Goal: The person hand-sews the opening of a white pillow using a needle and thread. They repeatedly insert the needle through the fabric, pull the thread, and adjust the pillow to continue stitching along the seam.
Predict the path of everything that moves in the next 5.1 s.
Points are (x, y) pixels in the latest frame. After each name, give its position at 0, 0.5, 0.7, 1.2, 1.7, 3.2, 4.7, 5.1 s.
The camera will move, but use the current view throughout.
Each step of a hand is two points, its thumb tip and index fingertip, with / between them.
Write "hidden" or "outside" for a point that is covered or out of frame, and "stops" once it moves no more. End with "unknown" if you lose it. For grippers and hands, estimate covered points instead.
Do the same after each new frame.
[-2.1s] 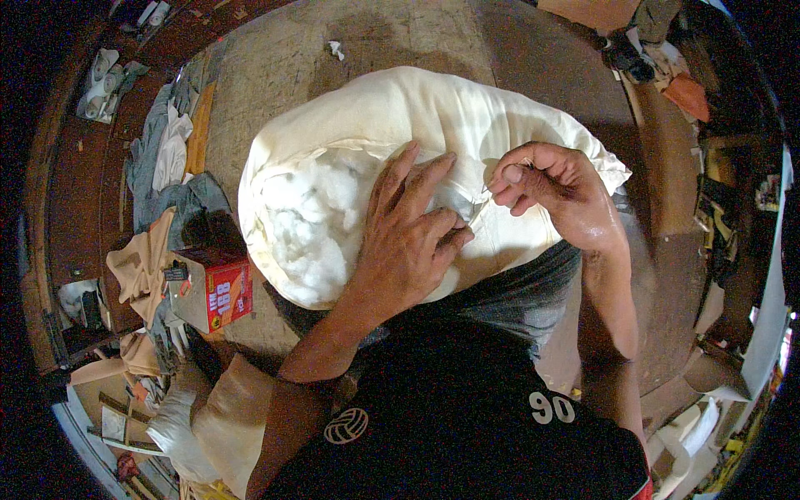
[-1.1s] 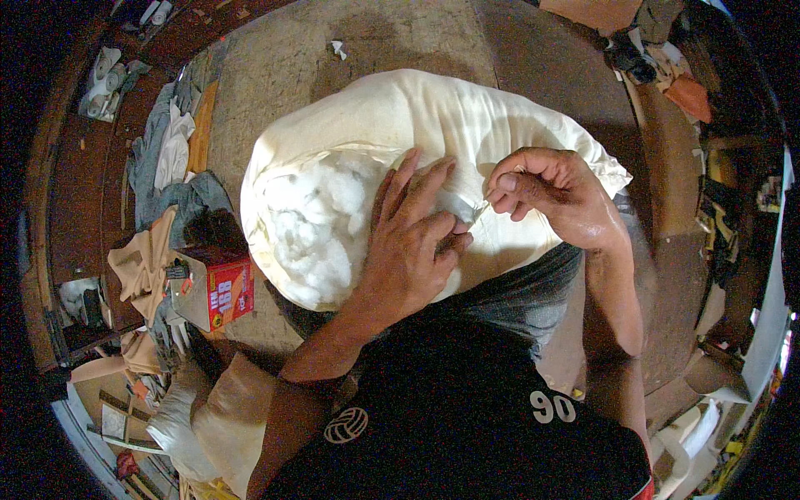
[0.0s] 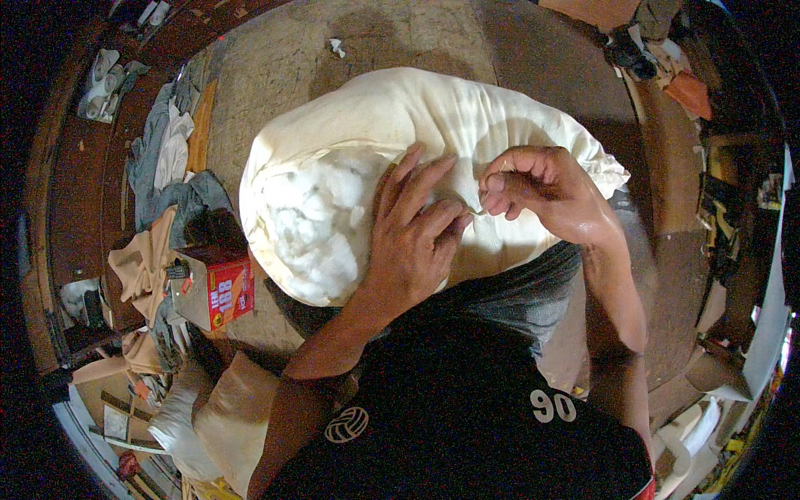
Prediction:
curved sewing needle with thread: (476, 209) (472, 202) (465, 220) hidden hidden (514, 184) (471, 176) (477, 184)
left hand: (456, 223)/(454, 215) (454, 222)/(445, 213) (453, 219)/(443, 211) (455, 219)/(452, 211) (456, 221)/(451, 211) (434, 197)/(445, 176) (438, 196)/(450, 177) (457, 222)/(451, 206)
right hand: (493, 182)/(484, 183) (495, 205)/(488, 189) (481, 250)/(474, 212) (493, 329)/(489, 325) (582, 357)/(582, 360) (539, 193)/(520, 168) (499, 177)/(488, 175) (507, 156)/(491, 161)

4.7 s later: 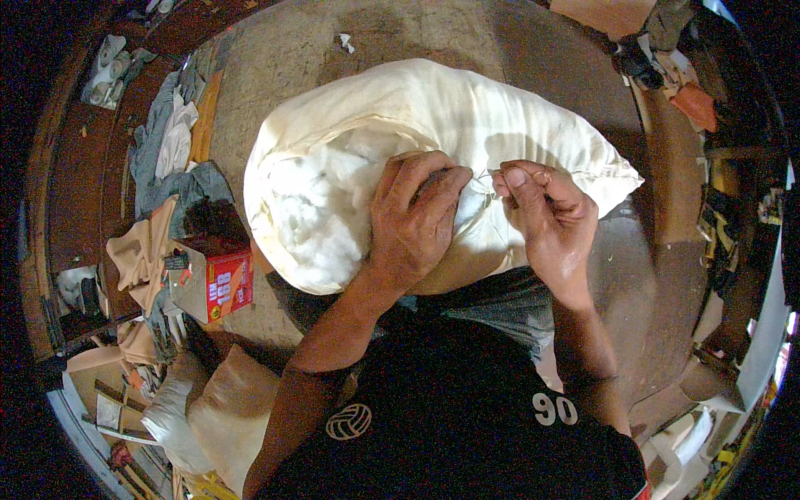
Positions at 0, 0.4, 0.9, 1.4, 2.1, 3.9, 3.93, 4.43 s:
curved sewing needle with thread: (486, 172) (492, 181) (486, 186) (487, 192) (491, 188) hidden hidden hidden
left hand: (451, 191)/(466, 172) (471, 219)/(465, 202) (463, 235)/(454, 220) (463, 228)/(458, 217) (458, 220)/(466, 208) (483, 264)/(478, 259) (481, 269)/(474, 264) (476, 288)/(485, 282)
right hand: (515, 174)/(504, 172) (524, 153)/(507, 158) (514, 164)/(498, 173) (505, 178)/(495, 185) (496, 165)/(489, 174) (577, 355)/(574, 355) (580, 355)/(578, 354) (607, 185)/(609, 174)

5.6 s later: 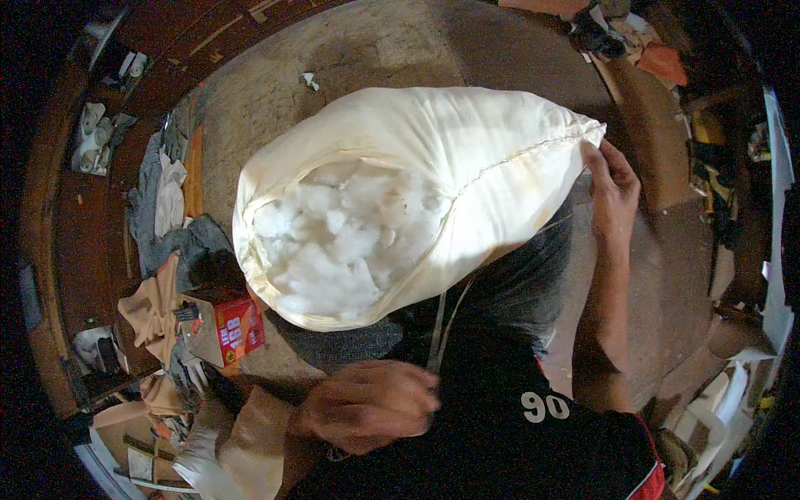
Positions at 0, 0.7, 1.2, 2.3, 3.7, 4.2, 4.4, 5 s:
white stuffed pillow: (409, 195) (411, 193) (411, 193) (396, 188) (393, 192) stops
curved sewing needle with thread: hidden (470, 308) (474, 297) (452, 239) (452, 172) (449, 171) stops
left hand: (408, 423)/(417, 424) (453, 326)/(455, 304) (452, 299)/(445, 290) (397, 209)/(403, 191) (402, 205)/(408, 186) (397, 201)/(402, 178) (396, 204)/(404, 185) (403, 205)/(407, 192)
right hand: (591, 150)/(590, 143) (488, 326)/(488, 313) (496, 317)/(495, 304) (465, 247)/(459, 244) (476, 171)/(472, 162) (474, 176)/(468, 168) (465, 182)/(460, 171) (467, 181)/(461, 169)

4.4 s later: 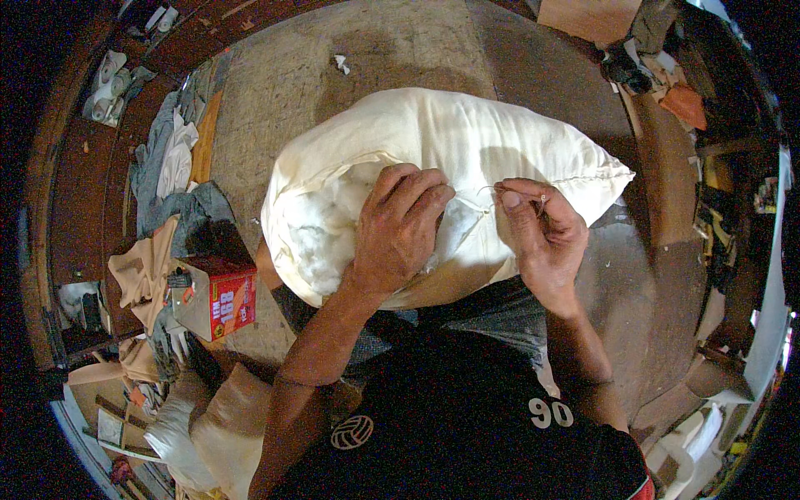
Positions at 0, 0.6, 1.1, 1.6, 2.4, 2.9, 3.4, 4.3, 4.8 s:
curved sewing needle with thread: (488, 187) (487, 185) (542, 165) (560, 162) (484, 193) stops
left hand: (435, 208)/(448, 191) (442, 210)/(448, 198) (444, 214)/(449, 203) (443, 217)/(450, 206) (442, 216)/(451, 204) (445, 216)/(452, 204) (450, 215)/(455, 201) (446, 218)/(455, 204) (450, 226)/(462, 212)
right hand: (507, 199)/(503, 187) (507, 198)/(503, 185) (580, 171)/(566, 160) (594, 172)/(582, 160) (506, 205)/(503, 194) (505, 205)/(500, 195) (507, 188)/(496, 189) (508, 176)/(495, 182) (507, 176)/(495, 183)

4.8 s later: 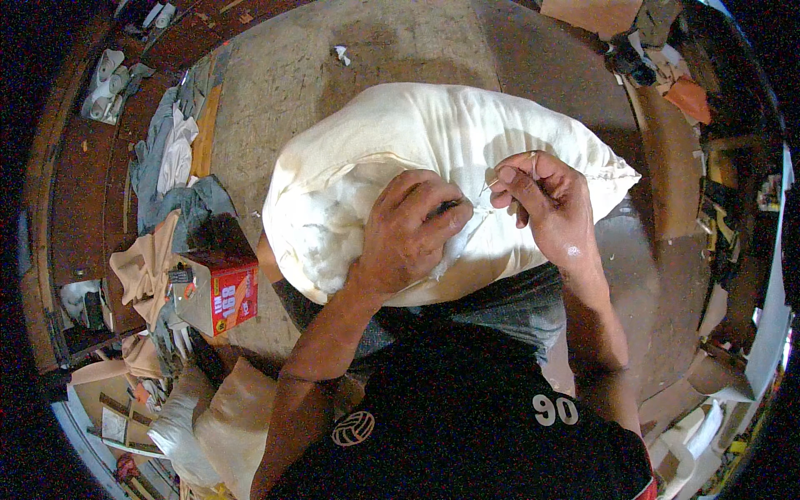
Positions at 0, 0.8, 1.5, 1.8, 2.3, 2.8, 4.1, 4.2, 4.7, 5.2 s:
curved sewing needle with thread: (486, 185) (492, 193) (485, 201) (484, 203) (487, 205) (486, 212) (472, 223) hidden hidden hidden
left hand: (453, 224)/(465, 210) (467, 258)/(455, 243) (465, 242)/(459, 239) (468, 239)/(459, 238) (467, 234)/(459, 232) (467, 229)/(463, 228) (464, 212)/(463, 208) (458, 206)/(458, 203) (457, 213)/(452, 206) (535, 316)/(534, 277)
right hand: (511, 174)/(499, 181) (517, 170)/(502, 179) (504, 191)/(495, 198) (502, 190)/(492, 198) (499, 184)/(493, 198) (499, 180)/(494, 197) (495, 265)/(484, 246) (491, 292)/(486, 278) (498, 342)/(486, 326) (746, 364)/(724, 371)

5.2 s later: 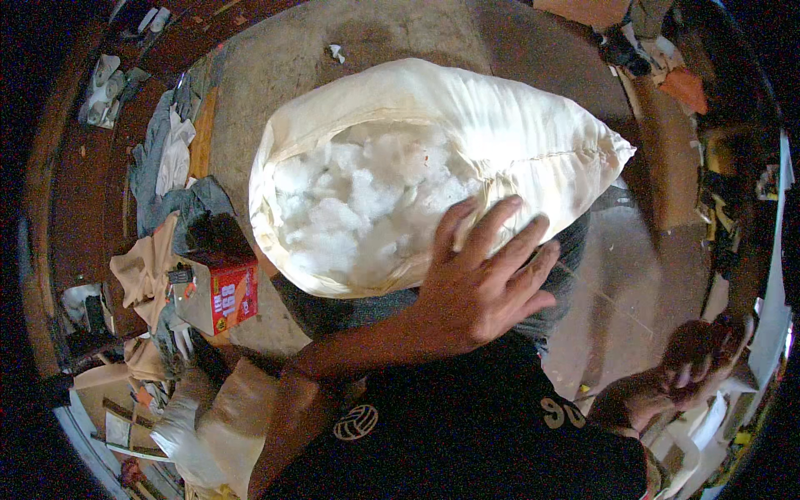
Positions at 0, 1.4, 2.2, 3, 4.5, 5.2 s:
white stuffed pillow: (428, 175) (450, 176) (447, 175) (436, 182) stops
left hand: (541, 298)/(538, 256) (375, 286)/(373, 243) (407, 142)/(427, 124) (437, 189)/(424, 176) (421, 196)/(443, 179) (430, 193)/(446, 174)
right hand: (757, 350)/(736, 357) (629, 155)/(634, 145) (458, 241)/(444, 221) (526, 261)/(512, 240) (508, 165)/(502, 159) (509, 153)/(498, 153)

